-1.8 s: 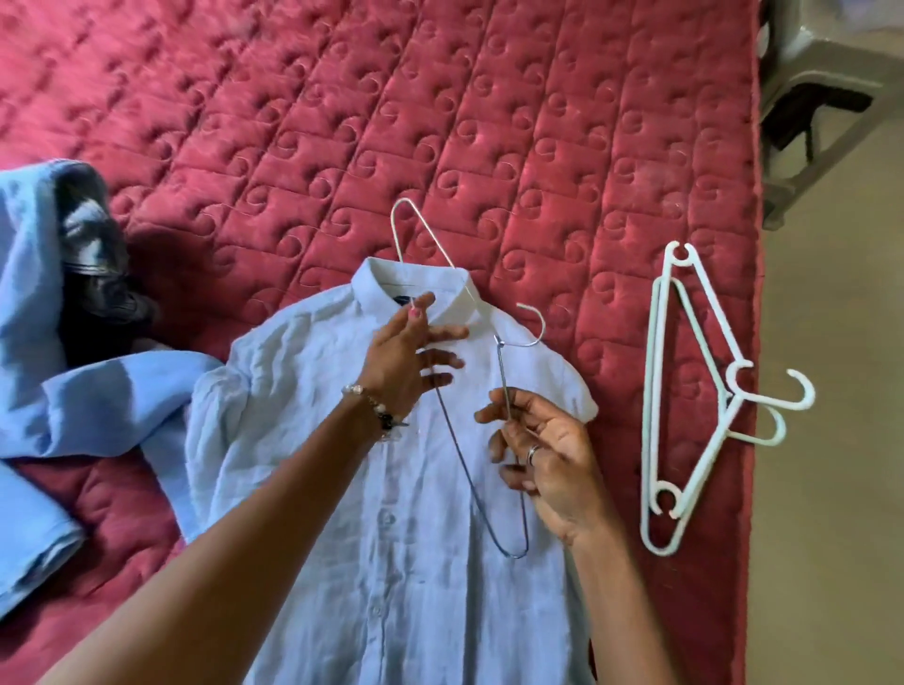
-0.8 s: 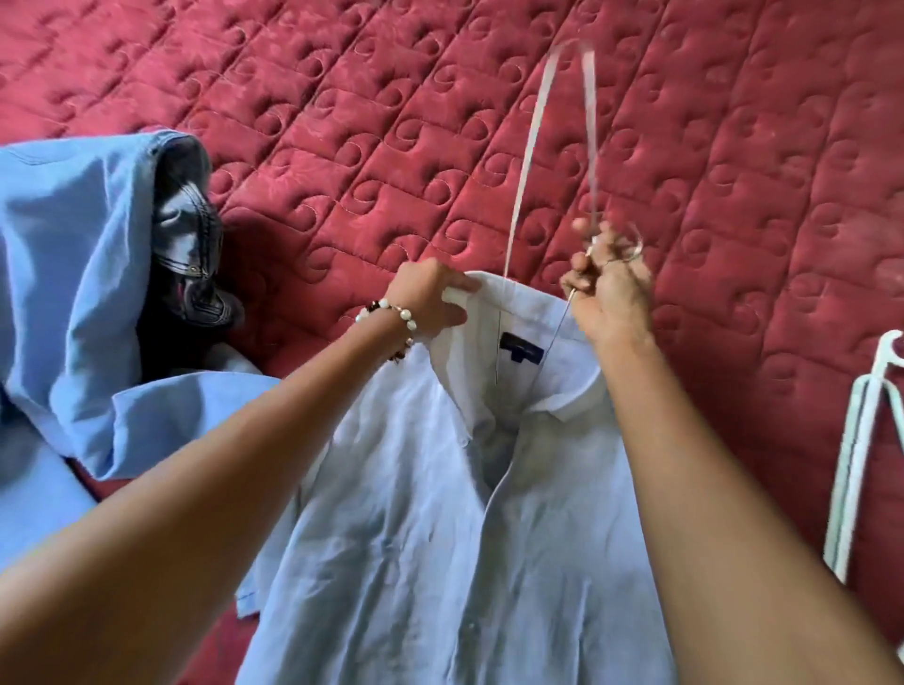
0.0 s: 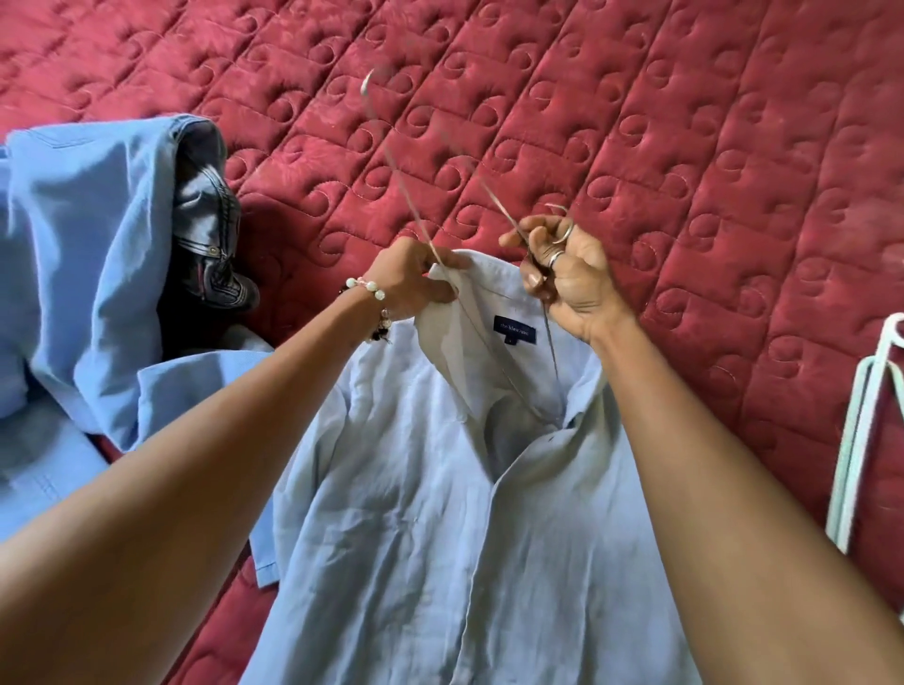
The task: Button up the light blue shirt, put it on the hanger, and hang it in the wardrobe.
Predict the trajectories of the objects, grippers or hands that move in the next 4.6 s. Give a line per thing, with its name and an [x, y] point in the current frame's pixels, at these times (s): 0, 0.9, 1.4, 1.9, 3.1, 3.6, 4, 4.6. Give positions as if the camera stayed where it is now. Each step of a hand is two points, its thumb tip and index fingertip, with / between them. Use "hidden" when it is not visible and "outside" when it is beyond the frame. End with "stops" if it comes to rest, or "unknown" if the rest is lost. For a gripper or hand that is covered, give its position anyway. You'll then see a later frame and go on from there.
light blue button-up shirt: [480, 544] [490, 539] [500, 516] [494, 534] [502, 543] stops
metal wire hanger: [487, 261] [551, 345] [566, 303] [562, 315] stops
left hand: [450, 297]/[467, 263] [424, 261]/[452, 247] [505, 291]/[497, 259] [491, 410]/[507, 402] [504, 401]/[506, 419] [497, 400]/[506, 387] [501, 352]/[508, 321] [541, 329]/[544, 326]
right hand: [529, 233]/[527, 230] [574, 334]/[576, 340] [604, 257]/[611, 252] [511, 425]/[528, 425] [515, 417]/[518, 416] [518, 419]/[516, 423] [562, 396]/[562, 373] [571, 357]/[556, 353]

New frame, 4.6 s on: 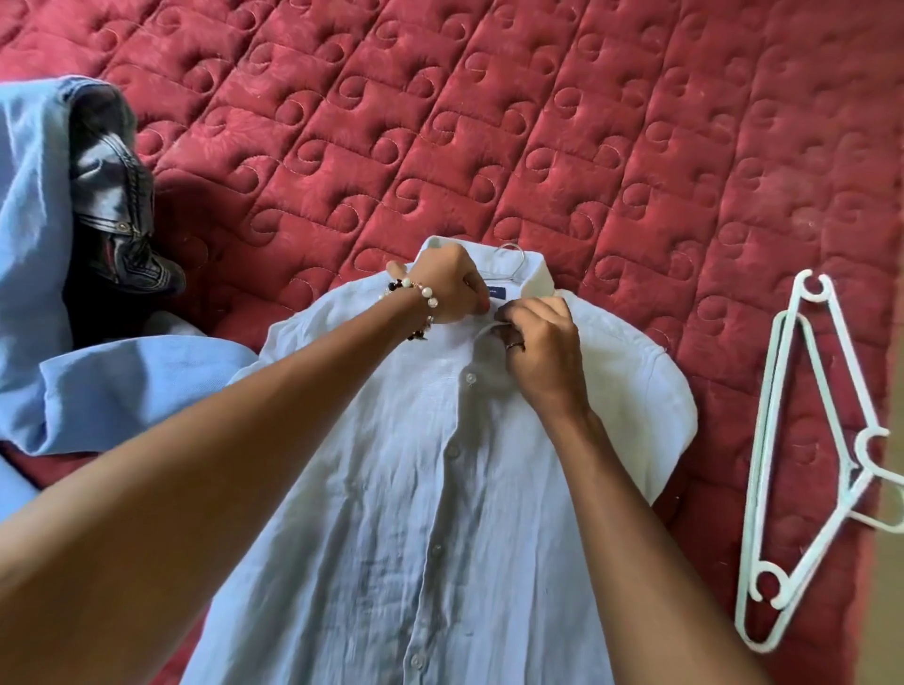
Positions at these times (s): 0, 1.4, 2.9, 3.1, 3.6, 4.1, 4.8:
light blue button-up shirt: [452, 508] [456, 505] [450, 513] [453, 512] [453, 511] [455, 507] [443, 483]
metal wire hanger: [506, 277] [506, 277] [506, 277] [506, 277] [506, 277] [506, 277] [487, 281]
left hand: [484, 299]/[487, 295] [479, 326]/[484, 279] [484, 343]/[473, 342] [495, 329]/[480, 336] [489, 319]/[487, 315] [483, 317]/[469, 325] [369, 322]/[357, 279]
right hand: [514, 324]/[500, 321] [503, 329]/[491, 321] [511, 340]/[498, 333] [500, 316]/[503, 309] [499, 330]/[498, 329] [486, 344]/[495, 344] [503, 267]/[516, 245]

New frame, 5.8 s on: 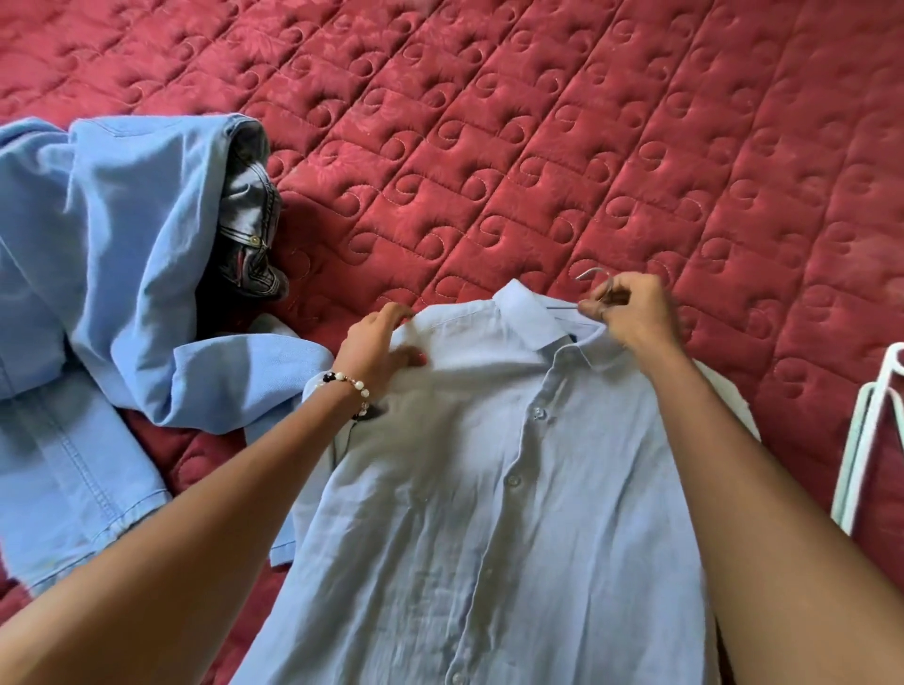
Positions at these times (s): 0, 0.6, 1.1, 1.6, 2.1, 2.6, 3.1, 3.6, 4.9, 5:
light blue button-up shirt: [501, 516] [510, 510] outside hidden hidden hidden hidden hidden hidden hidden
metal wire hanger: [576, 308] [691, 212] hidden hidden hidden hidden hidden hidden hidden hidden
left hand: [427, 354]/[408, 318] [293, 211]/[293, 257] unknown
right hand: [576, 309]/[588, 302] [724, 223]/[793, 203] unknown

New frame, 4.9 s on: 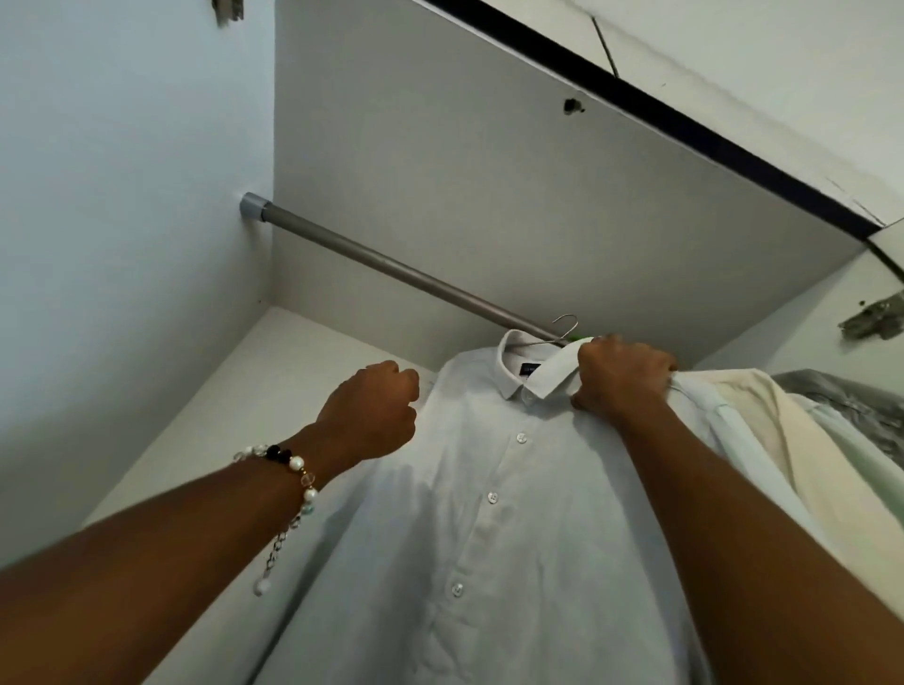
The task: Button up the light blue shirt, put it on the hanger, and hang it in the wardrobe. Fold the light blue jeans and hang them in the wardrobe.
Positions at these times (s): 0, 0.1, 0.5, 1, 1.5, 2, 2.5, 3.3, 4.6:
light blue button-up shirt: [501, 537] [510, 536] [521, 549] outside outside outside hidden hidden hidden
left hand: [408, 399]/[412, 388] [415, 397]/[414, 390] [431, 433]/[443, 411] [488, 558]/[502, 496] outside unknown
right hand: [581, 398]/[592, 358] [587, 393]/[590, 355] [554, 386]/[563, 347] [576, 441]/[589, 434] outside unknown

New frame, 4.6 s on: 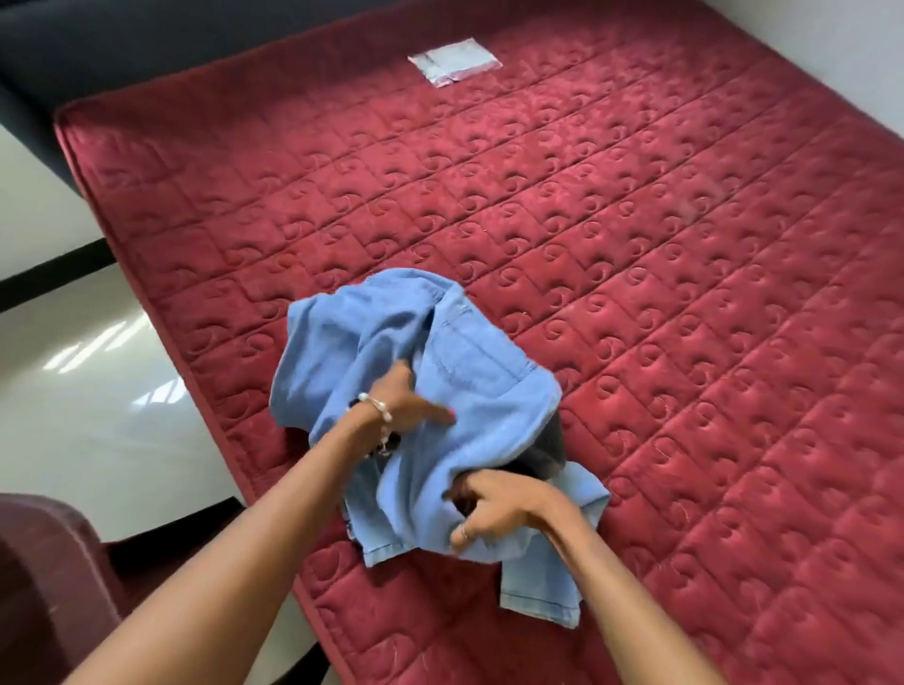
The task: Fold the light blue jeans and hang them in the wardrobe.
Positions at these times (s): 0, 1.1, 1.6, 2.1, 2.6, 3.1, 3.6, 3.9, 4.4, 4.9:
light blue jeans: [438, 410] [401, 471] [381, 408] hidden hidden hidden hidden hidden hidden hidden
left hand: [466, 407]/[432, 379] [342, 253]/[344, 251] unknown
right hand: [447, 544]/[457, 529] [476, 407]/[538, 415] [546, 320]/[541, 286] unknown

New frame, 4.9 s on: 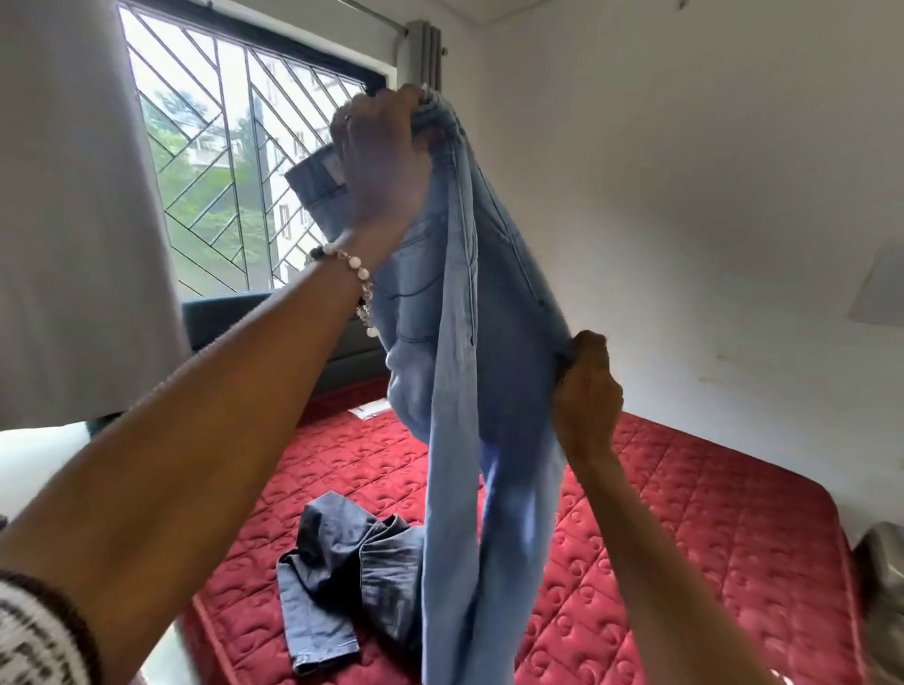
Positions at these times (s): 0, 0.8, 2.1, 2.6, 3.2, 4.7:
light blue jeans: [473, 410] [473, 459] outside outside [454, 682] outside
left hand: [407, 124]/[410, 92] [421, 195]/[426, 168] outside outside [409, 625]/[389, 643] outside
right hand: [572, 359]/[573, 348] [498, 498]/[525, 534] outside outside outside outside

